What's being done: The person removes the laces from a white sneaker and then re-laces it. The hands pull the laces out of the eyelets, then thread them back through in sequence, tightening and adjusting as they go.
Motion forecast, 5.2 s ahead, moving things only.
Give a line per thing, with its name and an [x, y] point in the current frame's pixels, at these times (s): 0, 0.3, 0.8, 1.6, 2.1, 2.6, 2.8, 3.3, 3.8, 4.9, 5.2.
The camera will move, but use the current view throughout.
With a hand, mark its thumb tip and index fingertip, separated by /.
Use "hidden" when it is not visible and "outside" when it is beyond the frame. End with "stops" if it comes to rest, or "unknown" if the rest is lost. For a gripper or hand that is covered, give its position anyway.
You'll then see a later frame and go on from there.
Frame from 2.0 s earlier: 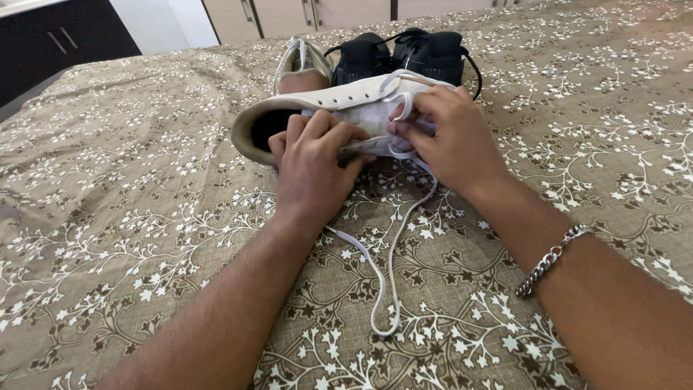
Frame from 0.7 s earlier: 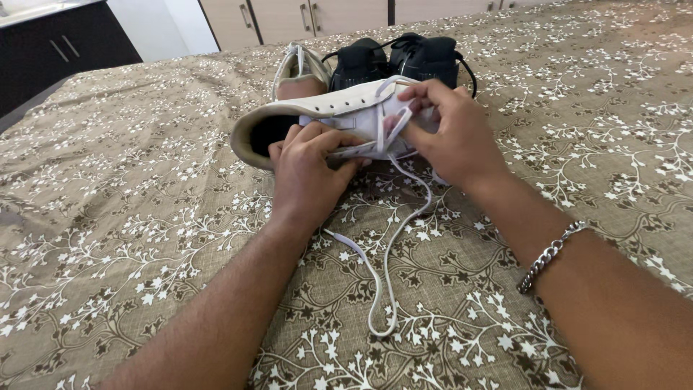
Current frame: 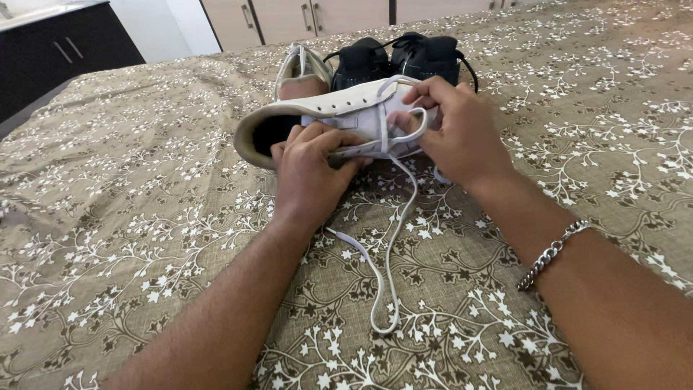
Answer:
white shoelace: [405, 214] [400, 210] [381, 205] [398, 189] [398, 200] [403, 198] [405, 195] [405, 192] [400, 185] [401, 187] [407, 181]
left hand: [364, 165]/[356, 144] [363, 165]/[357, 145] [342, 165]/[353, 160] [359, 161]/[340, 122] [353, 140]/[304, 119] [350, 137]/[305, 123] [349, 139]/[307, 125] [351, 164]/[315, 133] [350, 162]/[309, 136] stops
right hand: [396, 122]/[410, 108] [396, 126]/[409, 119] [393, 136]/[406, 120] [390, 133]/[394, 123] [389, 137]/[395, 123] [391, 137]/[398, 122] [399, 115]/[407, 110] [394, 133]/[396, 123] [388, 135]/[394, 126] [388, 140]/[399, 125] [401, 110]/[414, 109]

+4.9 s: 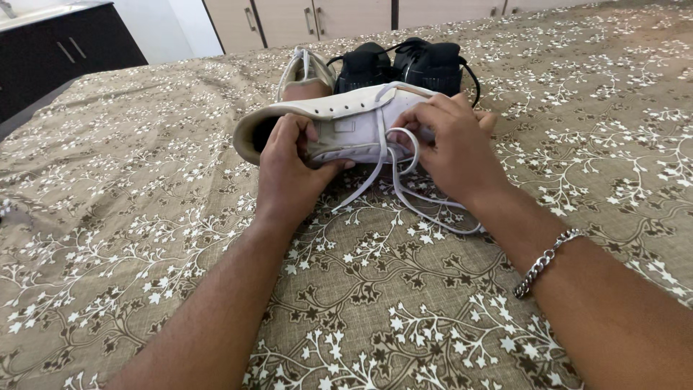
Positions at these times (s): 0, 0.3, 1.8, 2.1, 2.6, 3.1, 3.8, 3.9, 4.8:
white shoelace: [403, 191] [409, 186] [410, 179] [411, 179] [427, 174] [417, 199] [404, 195] [392, 218] [401, 193]
left hand: [351, 166]/[311, 140] [351, 167]/[309, 140] [351, 165]/[310, 140] [354, 167]/[314, 144] [352, 166]/[313, 146] [349, 166]/[316, 135] [347, 168]/[319, 139] [344, 163]/[323, 140] [402, 179]/[409, 166]
right hand: [391, 144]/[401, 130] [403, 115]/[417, 114] [425, 94]/[430, 95] [432, 86]/[439, 89] [498, 60]/[489, 50] [378, 159]/[405, 145] [392, 120]/[385, 125] [365, 169]/[362, 168] [404, 107]/[396, 122]

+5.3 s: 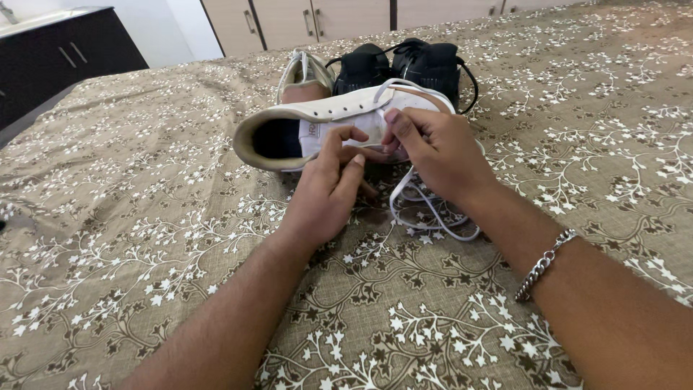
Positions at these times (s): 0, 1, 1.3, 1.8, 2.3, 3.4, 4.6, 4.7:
white shoelace: [405, 186] [400, 203] [404, 208] [403, 200] [402, 207] [397, 200] stops
left hand: [358, 160]/[360, 135] [392, 187]/[386, 171] [398, 201]/[387, 176] [362, 152]/[360, 140] [362, 159]/[358, 133] [369, 162]/[369, 154] [372, 169]/[372, 152] [372, 170]/[373, 153]
right hand: [390, 117]/[390, 142] [394, 109]/[401, 131] [371, 147]/[389, 150] [375, 140]/[382, 141] [368, 170]/[373, 168] [421, 100]/[469, 79] [396, 128]/[417, 116] [392, 134]/[405, 126]

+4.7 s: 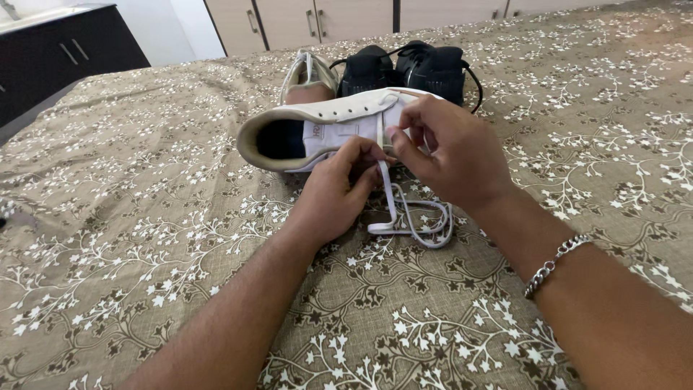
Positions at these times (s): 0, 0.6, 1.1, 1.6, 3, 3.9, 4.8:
left hand: [376, 173]/[377, 155] [376, 172]/[379, 155] [380, 174]/[382, 159] [344, 155]/[337, 139] [322, 173]/[257, 115] [345, 179]/[294, 117] [380, 172]/[359, 114]
right hand: [397, 137]/[411, 129] [423, 102]/[443, 123] [389, 131]/[404, 135] [383, 147]/[395, 148] [376, 141]/[376, 138] [390, 124]/[413, 120] [391, 148]/[404, 144]

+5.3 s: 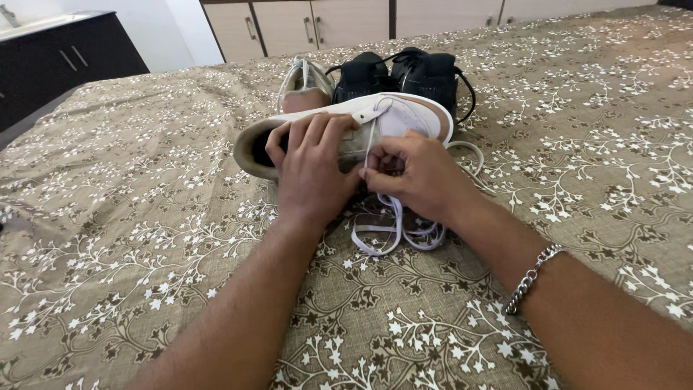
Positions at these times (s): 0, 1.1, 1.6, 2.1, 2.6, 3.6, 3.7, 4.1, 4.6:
left hand: [364, 169]/[352, 126] [372, 167]/[362, 126] [357, 165]/[349, 120] [367, 150]/[362, 142] [376, 153]/[368, 131] [361, 166]/[346, 119] [359, 168]/[348, 121] [359, 153]/[365, 136] [382, 169]/[376, 159]
right hand: [366, 179]/[374, 166] [383, 139]/[393, 135] [358, 166]/[365, 156] [383, 132]/[404, 136] [387, 119]/[389, 149] [365, 164]/[371, 168] [359, 184]/[363, 179] [359, 155]/[369, 176] [381, 122]/[383, 164]

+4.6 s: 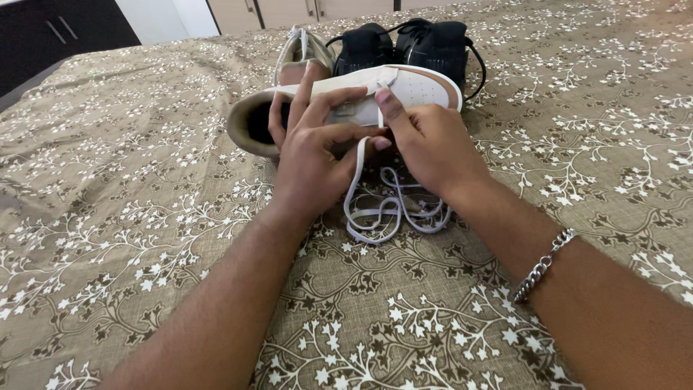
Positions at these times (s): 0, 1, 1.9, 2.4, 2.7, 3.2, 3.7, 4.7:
white shoelace: [394, 199] [392, 200] [392, 195] [389, 212] [395, 199] [394, 199] [386, 200] [388, 198]
left hand: [382, 148]/[376, 136] [352, 135]/[361, 123] [356, 146]/[348, 101] [355, 137]/[368, 116] [348, 134]/[363, 119] [373, 165]/[373, 150] [353, 152]/[351, 107] [369, 166]/[375, 159]
right hand: [382, 96]/[383, 143] [357, 134]/[386, 178] [379, 116]/[378, 135] [348, 168]/[361, 178] [375, 105]/[373, 163] [390, 100]/[381, 145] [372, 124]/[371, 136] [381, 108]/[388, 149]

